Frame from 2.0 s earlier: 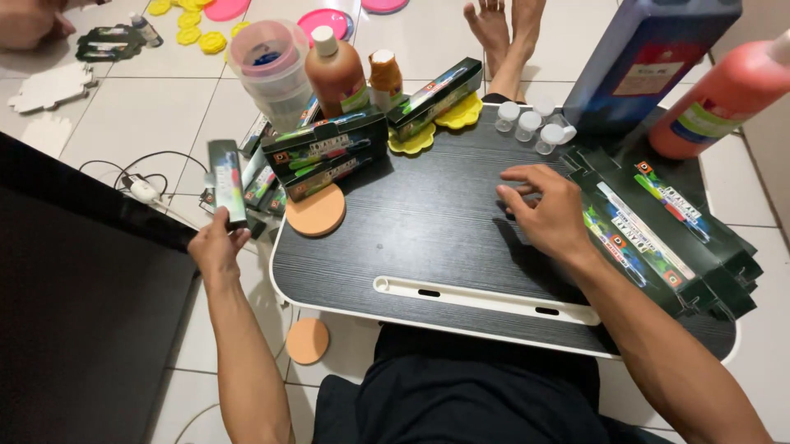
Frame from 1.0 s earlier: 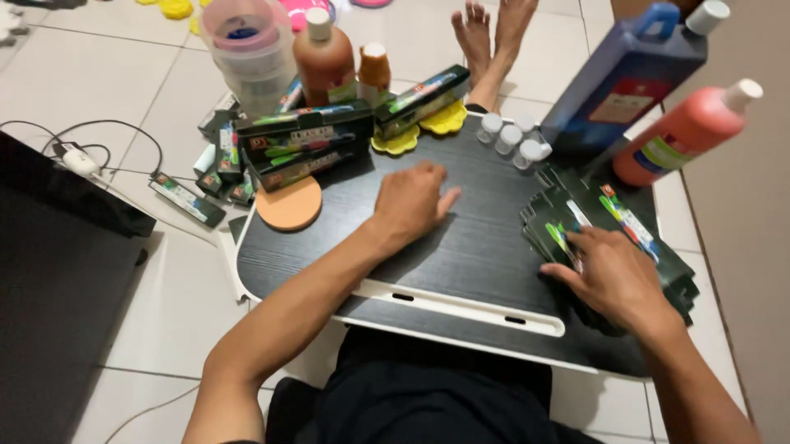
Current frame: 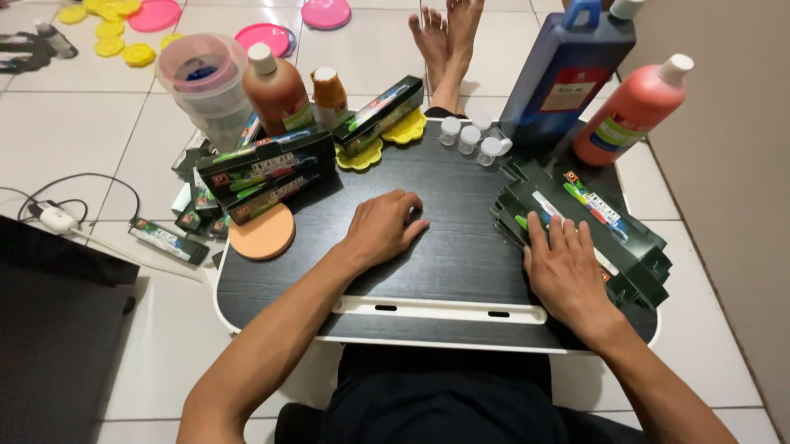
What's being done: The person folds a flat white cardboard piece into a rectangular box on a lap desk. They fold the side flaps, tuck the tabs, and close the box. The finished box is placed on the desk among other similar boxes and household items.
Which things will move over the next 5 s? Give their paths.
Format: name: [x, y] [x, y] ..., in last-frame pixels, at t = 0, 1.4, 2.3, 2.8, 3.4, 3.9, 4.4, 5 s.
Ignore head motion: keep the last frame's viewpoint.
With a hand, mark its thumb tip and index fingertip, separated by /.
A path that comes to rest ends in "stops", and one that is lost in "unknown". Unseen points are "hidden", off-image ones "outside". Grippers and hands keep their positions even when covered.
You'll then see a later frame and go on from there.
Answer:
flat cardboard box blank, white inside and green printed outside: [588, 231] [574, 231] [581, 225] [563, 176] [410, 185] [405, 207] [404, 204] [401, 200]
left hand: [423, 224]/[417, 210] [424, 223]/[414, 211] [423, 221]/[413, 211] [458, 222]/[457, 207] [411, 236]/[410, 232] [413, 248]/[410, 247] [406, 245]/[410, 237] [406, 233]/[413, 225]
right hand: [525, 252]/[532, 214] [568, 224]/[614, 229] [616, 191]/[630, 183] [647, 154]/[657, 145] [515, 195]/[515, 173] [456, 241]/[452, 246] [456, 234]/[449, 226] [451, 227]/[448, 222]

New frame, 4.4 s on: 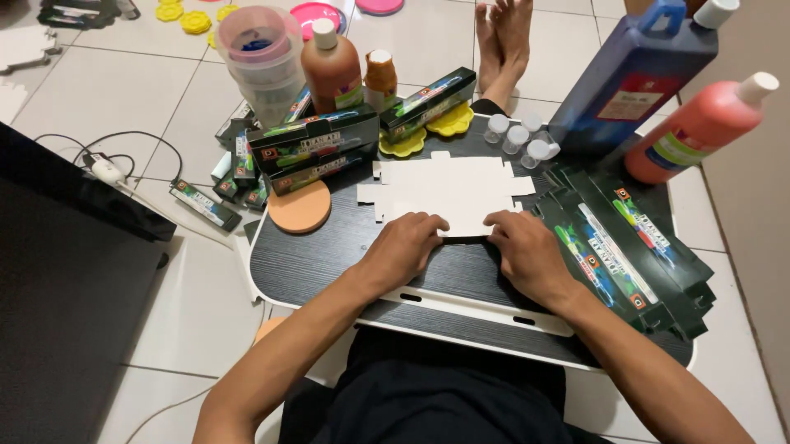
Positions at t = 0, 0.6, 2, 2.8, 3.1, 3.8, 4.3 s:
left hand: [440, 239]/[445, 232] [443, 226]/[451, 220] [422, 234]/[428, 238] [435, 235]/[429, 233] [424, 226]/[412, 237] [412, 228]/[417, 237] [433, 256]/[427, 222]

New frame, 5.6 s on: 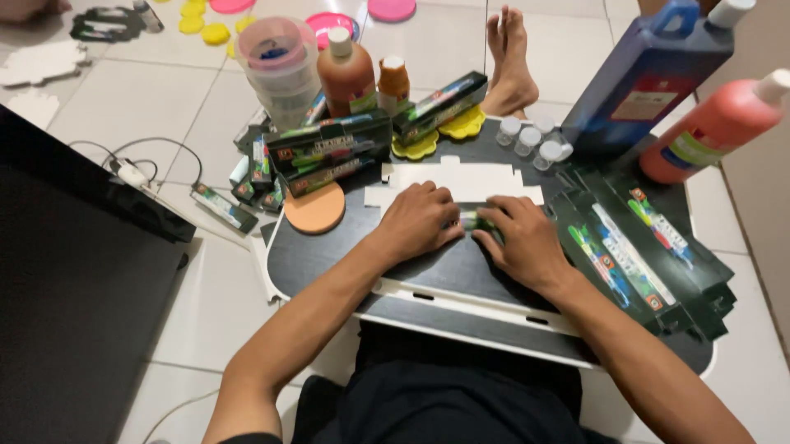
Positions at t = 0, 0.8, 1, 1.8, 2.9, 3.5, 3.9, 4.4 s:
left hand: [467, 230]/[451, 221] [463, 221]/[456, 224] [459, 214]/[447, 219] [439, 216]/[427, 221] [422, 215]/[411, 207] [423, 207]/[407, 209] [423, 206]/[405, 209] [446, 240]/[439, 216]
right hand: [477, 232]/[477, 215] [489, 219]/[483, 226] [495, 216]/[489, 224] [493, 214]/[494, 228] [512, 212]/[511, 219] [515, 208]/[515, 217] [524, 209]/[523, 216] [490, 234]/[498, 227]

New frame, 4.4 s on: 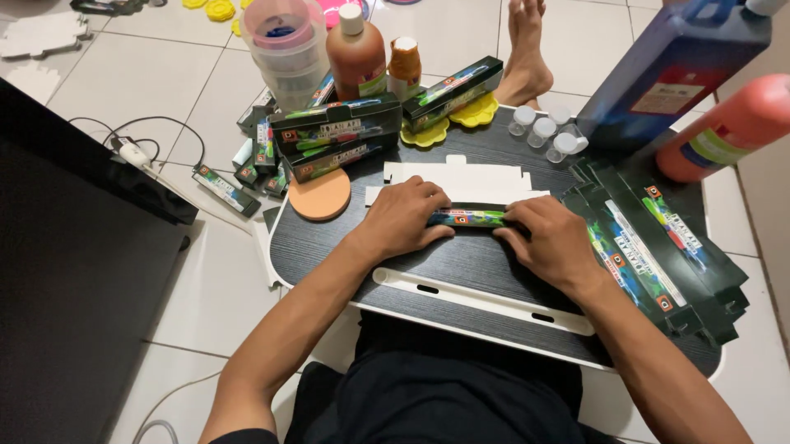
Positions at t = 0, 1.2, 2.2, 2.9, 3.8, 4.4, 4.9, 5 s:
flat cardboard box blank, white inside and green printed outside: [459, 196] [464, 186] [458, 188] [455, 188] [461, 201] [481, 202] [497, 197] [495, 204]
left hand: [453, 233]/[447, 207] [449, 198]/[436, 155] [463, 229]/[459, 216] [431, 229]/[412, 228] [451, 195]/[447, 173] [502, 237]/[494, 193] [457, 242]/[481, 210] [450, 240]/[476, 215]
right hand: [499, 228]/[508, 221] [494, 215]/[493, 181] [468, 242]/[476, 212] [486, 222]/[513, 214] [500, 213]/[526, 175] [510, 218]/[508, 192] [536, 200]/[548, 201] [530, 204]/[540, 202]

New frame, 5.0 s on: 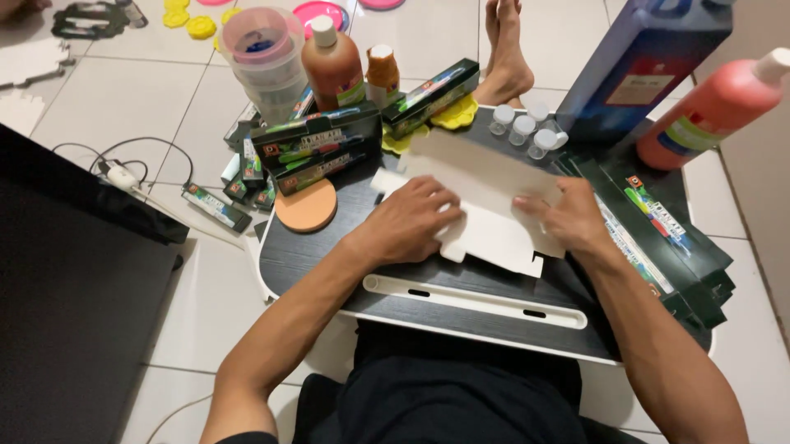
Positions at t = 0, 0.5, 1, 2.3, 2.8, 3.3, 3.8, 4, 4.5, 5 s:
flat cardboard box blank, white inside and green printed outside: [479, 203] [454, 199] [446, 188] [442, 191] [442, 190] [443, 191] [447, 179] [441, 181] [440, 177] [474, 176]
left hand: [437, 242]/[460, 215] [434, 232]/[431, 231] [435, 218]/[434, 209] [431, 244]/[403, 223] [444, 257]/[415, 220] [438, 222]/[416, 205] [450, 200]/[453, 186] [457, 208]/[452, 197] [461, 207]/[460, 189] [512, 227]/[506, 217]
right hand: [513, 201]/[523, 199] [470, 252]/[478, 220] [487, 213]/[478, 207] [505, 234]/[493, 222] [480, 237]/[482, 218] [489, 227]/[498, 205] [491, 203]/[493, 197] [491, 200]/[492, 197] [494, 195]/[494, 194] [503, 185]/[520, 171]

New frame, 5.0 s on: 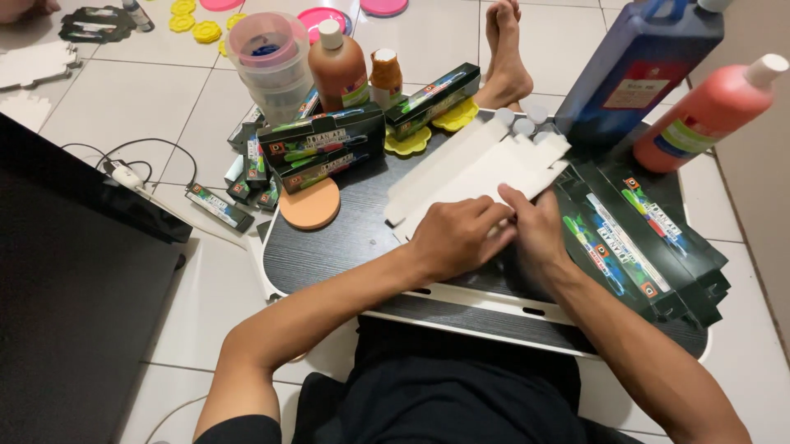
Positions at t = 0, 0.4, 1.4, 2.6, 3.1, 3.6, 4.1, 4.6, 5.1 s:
flat cardboard box blank, white inside and green printed outside: [475, 176] [479, 212] [481, 213] [478, 217] [481, 224] [479, 223] [475, 236] [476, 239] [471, 247]
left hand: [512, 225]/[506, 216] [455, 154]/[450, 124] [441, 156]/[437, 146] [447, 161]/[445, 135] [454, 166]/[450, 160] [466, 192]/[455, 145] [446, 176]/[451, 125] [469, 177]/[461, 171] [461, 185]/[454, 184]
right hand: [504, 185]/[520, 173] [505, 183]/[511, 179] [498, 188]/[498, 176] [498, 195]/[499, 191] [500, 196]/[502, 192] [496, 198]/[494, 195] [493, 198]/[492, 198] [493, 196]/[490, 200] [482, 201]/[484, 208]

